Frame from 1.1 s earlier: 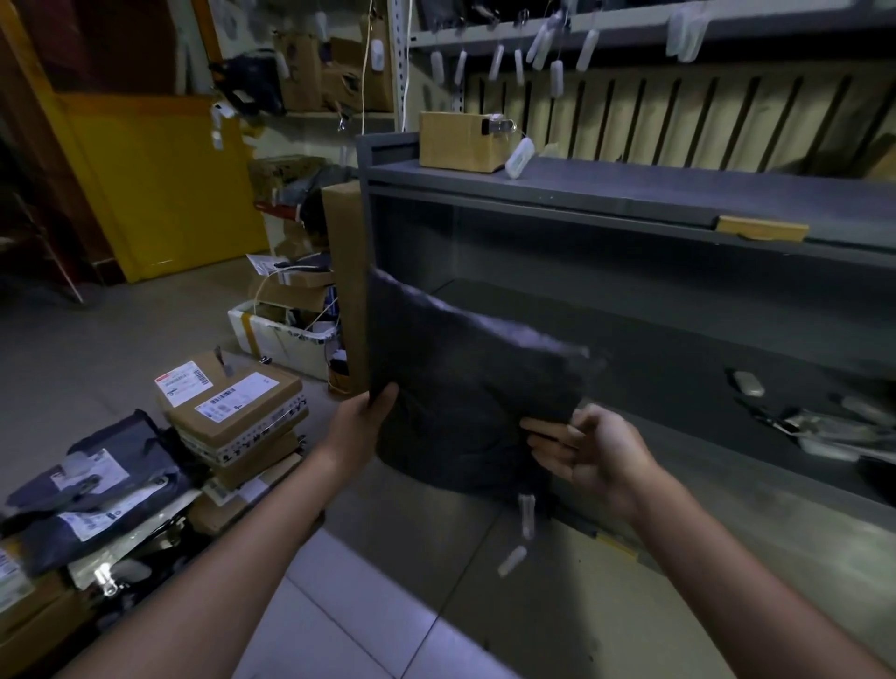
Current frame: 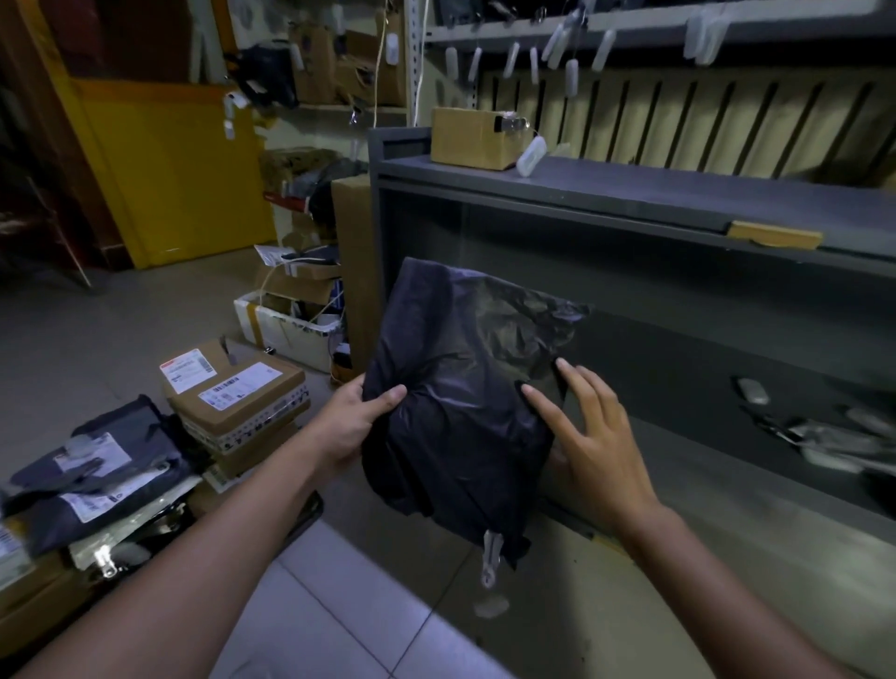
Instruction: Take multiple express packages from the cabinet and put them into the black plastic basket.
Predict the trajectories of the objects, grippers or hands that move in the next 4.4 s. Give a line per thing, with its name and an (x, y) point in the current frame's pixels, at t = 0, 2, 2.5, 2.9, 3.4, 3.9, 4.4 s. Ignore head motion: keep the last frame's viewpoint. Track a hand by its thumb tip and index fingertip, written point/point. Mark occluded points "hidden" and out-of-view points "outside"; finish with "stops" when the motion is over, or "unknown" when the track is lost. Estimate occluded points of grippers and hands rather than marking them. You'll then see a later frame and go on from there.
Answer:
large black plastic mailer: (465, 399) (458, 455) (464, 445) (453, 442) (368, 438) (162, 403) (22, 404)
left hand: (404, 392)/(408, 374) (404, 376)/(416, 397) (416, 391)/(415, 388) (401, 415)/(402, 382) (314, 410)/(314, 380) (92, 392)/(97, 364) outside
right hand: (570, 443)/(539, 380) (527, 420)/(523, 406) (539, 396)/(526, 393) (530, 403)/(523, 391) (446, 400)/(442, 375) (253, 352)/(255, 325) (103, 345)/(100, 328)

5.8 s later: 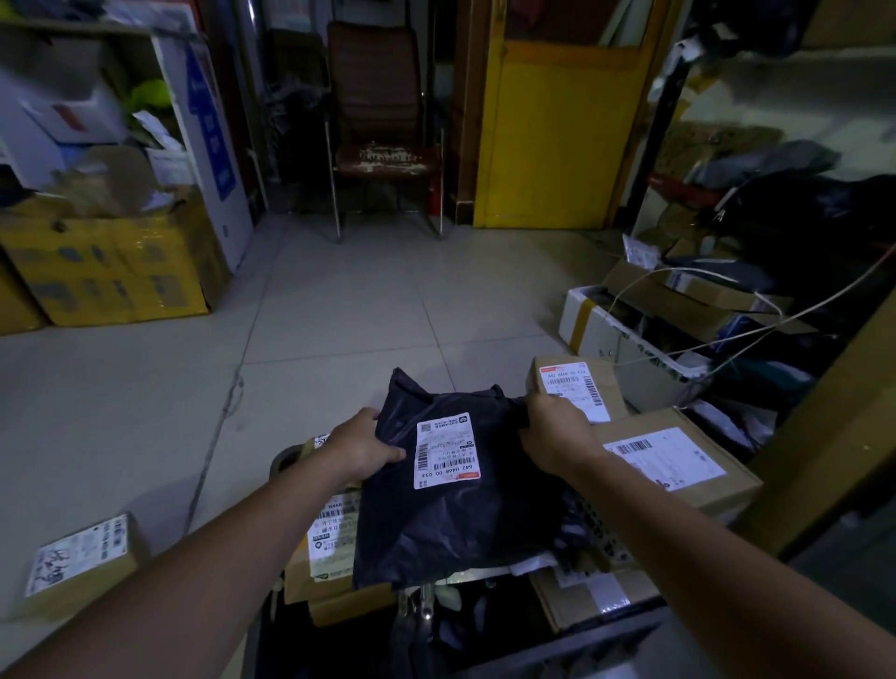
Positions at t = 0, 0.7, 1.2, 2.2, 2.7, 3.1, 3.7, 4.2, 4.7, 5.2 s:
large black plastic mailer: (456, 483) (533, 506) stops
left hand: (405, 452)/(383, 417) (609, 455)/(597, 439) unknown
right hand: (529, 421)/(529, 415) (875, 524)/(856, 497) unknown

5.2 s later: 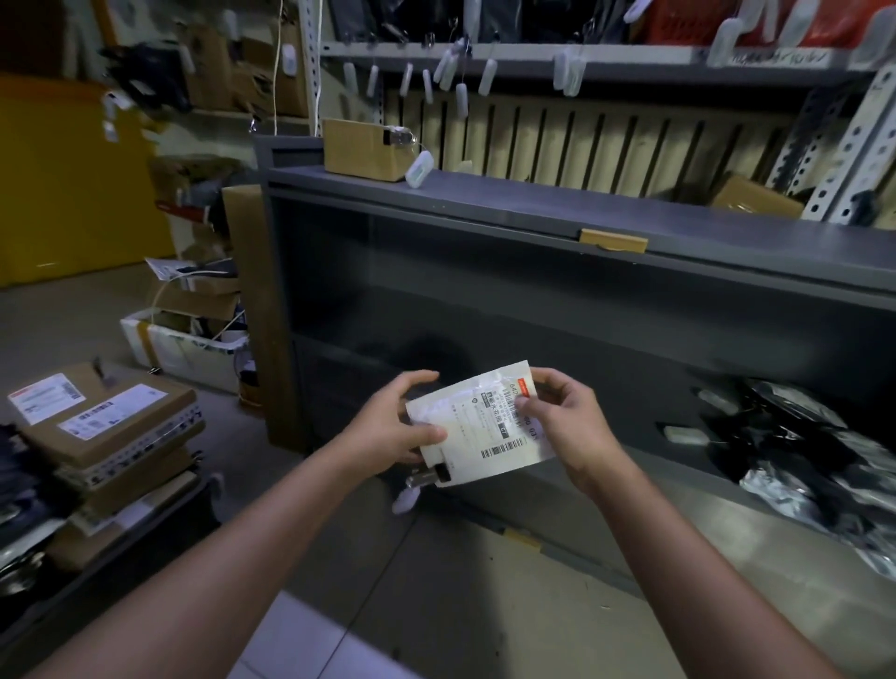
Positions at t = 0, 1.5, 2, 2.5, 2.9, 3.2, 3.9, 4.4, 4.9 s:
small white envelope: (480, 424) (466, 414) (461, 402) (430, 402) (435, 401) (426, 403) (224, 378) outside outside
left hand: (444, 434)/(440, 382) (420, 387)/(417, 357) (402, 365)/(429, 407) (416, 401)/(412, 371) (420, 402)/(420, 383) (399, 398)/(400, 390) (180, 382)/(185, 374) outside outside
right hand: (518, 403)/(510, 380) (493, 407)/(489, 395) (488, 399)/(486, 386) (481, 437)/(454, 414) (461, 417)/(472, 400) (451, 411)/(453, 400) (254, 369)/(258, 357) (30, 408)/(33, 397) outside

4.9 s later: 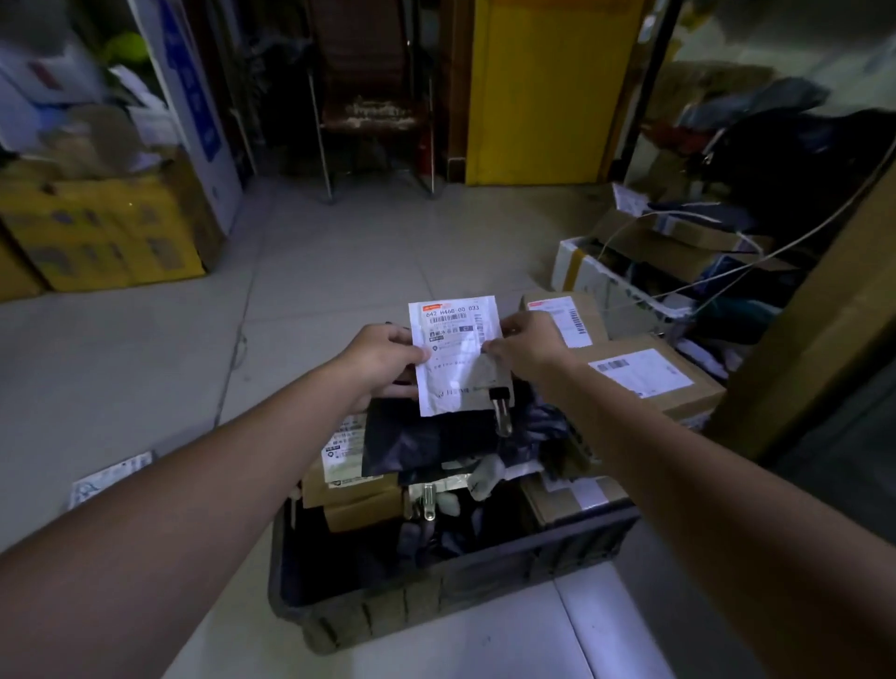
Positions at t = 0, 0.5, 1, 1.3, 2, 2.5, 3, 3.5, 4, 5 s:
small white envelope: (461, 354) (465, 371) (465, 371) (490, 395) stops
left hand: (425, 355)/(427, 349) (435, 366)/(435, 362) (436, 355)/(433, 342) (576, 387)/(570, 383) unknown
right hand: (485, 345)/(488, 340) (486, 357)/(497, 352) (521, 359)/(524, 352) (695, 394)/(698, 382) unknown

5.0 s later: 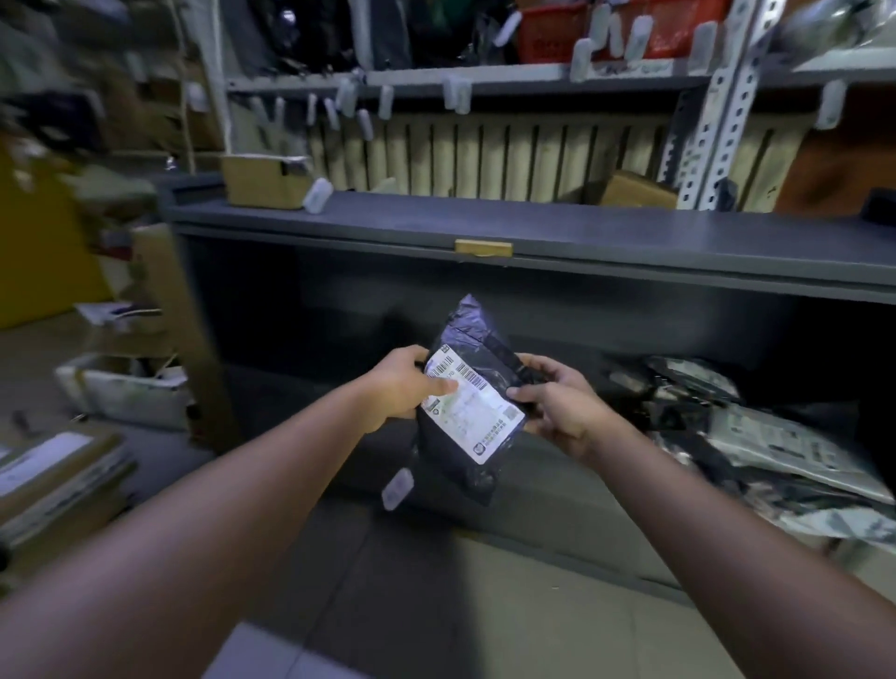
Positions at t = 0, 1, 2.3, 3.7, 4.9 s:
small black plastic mailer: (472, 399) (309, 442) (290, 451) (303, 400) (218, 421)
left hand: (454, 385)/(448, 371) (290, 430)/(283, 419) (280, 422)/(282, 419) (284, 434)/(284, 418) (239, 447)/(237, 435)
right hand: (507, 399)/(503, 361) (368, 430)/(343, 408) (355, 423)/(351, 428) (337, 411)/(346, 422) (287, 432)/(282, 417)

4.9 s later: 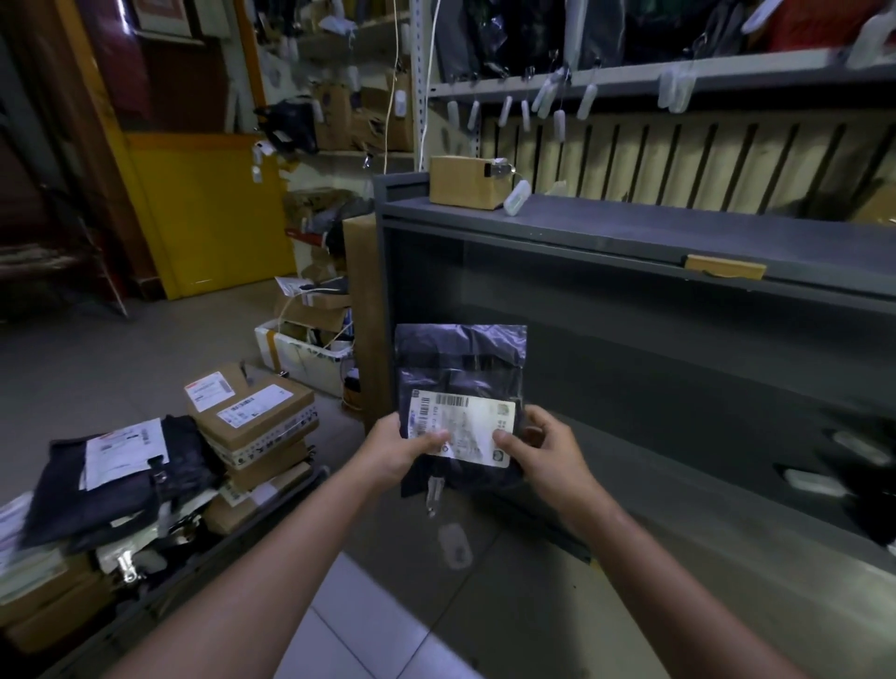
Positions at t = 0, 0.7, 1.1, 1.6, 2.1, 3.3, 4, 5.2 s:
small black plastic mailer: (461, 410) (225, 374) (72, 402) (65, 434) (77, 445) (103, 430) hidden hidden
left hand: (449, 434)/(445, 421) (241, 402)/(235, 386) (93, 422)/(86, 407) (74, 452)/(69, 439) (90, 453)/(82, 453) (346, 398)/(342, 392) (874, 474)/(848, 459) outside
right hand: (496, 430)/(495, 414) (308, 390)/(312, 372) (162, 398)/(168, 378) (131, 422)/(136, 406) (151, 432)/(158, 429) (434, 395)/(442, 396) outside outside

